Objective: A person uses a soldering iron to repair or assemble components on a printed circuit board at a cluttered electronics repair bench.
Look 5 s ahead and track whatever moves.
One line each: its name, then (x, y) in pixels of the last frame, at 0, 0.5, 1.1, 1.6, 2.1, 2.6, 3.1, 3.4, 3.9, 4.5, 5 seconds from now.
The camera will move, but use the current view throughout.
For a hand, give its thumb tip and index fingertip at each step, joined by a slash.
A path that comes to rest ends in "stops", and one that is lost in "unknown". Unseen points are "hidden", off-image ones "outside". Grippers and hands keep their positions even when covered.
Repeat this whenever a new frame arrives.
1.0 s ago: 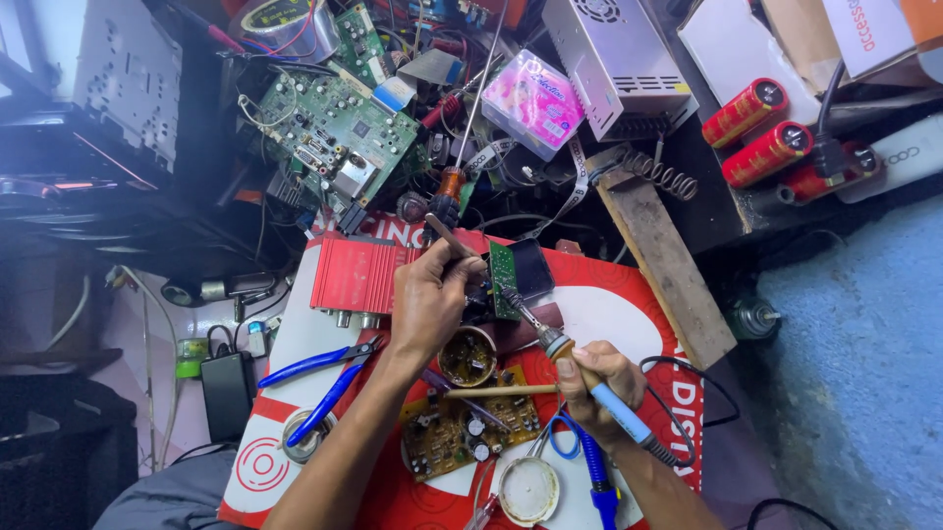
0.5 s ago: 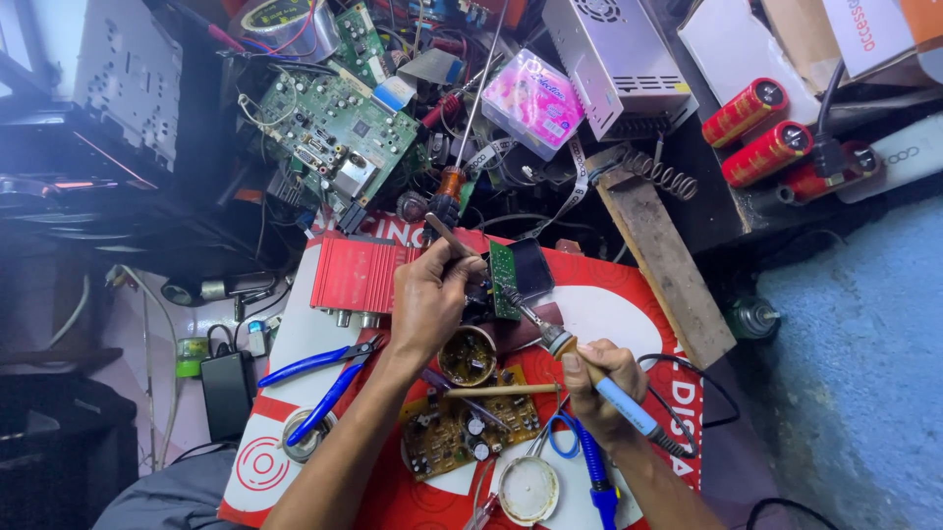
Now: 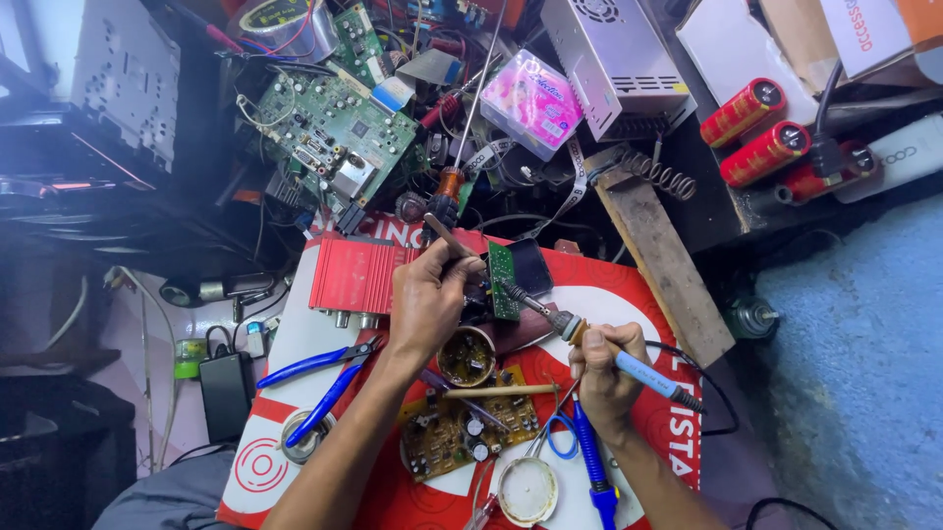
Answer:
soldering iron with light blue handle: (604, 349) (605, 349) (603, 351) (598, 349) (599, 350) (600, 352) (604, 345) (613, 346) (604, 336) (541, 270) (531, 244)
right hand: (596, 330)/(595, 336) (596, 329)/(595, 337) (593, 334)/(594, 341) (584, 336)/(587, 332) (589, 335)/(590, 333) (590, 343)/(591, 339) (596, 324)/(593, 331) (609, 329)/(606, 332) (592, 343)/(594, 312) (507, 303)/(518, 275) (494, 314)/(521, 255)

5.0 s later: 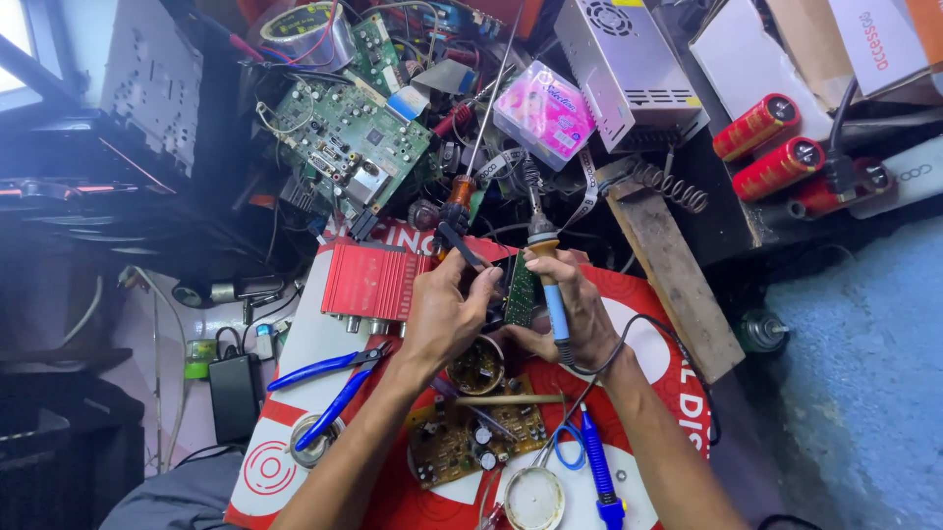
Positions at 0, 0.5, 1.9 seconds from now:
soldering iron with light blue handle: (545, 258) (574, 265) (591, 280)
metal tweezers: (464, 250) (459, 256) (515, 268)
left hand: (504, 269)/(499, 273) (498, 270)/(495, 273) (520, 297)/(525, 293)
right hand: (506, 326)/(535, 269) (505, 331)/(560, 270) (503, 332)/(579, 295)

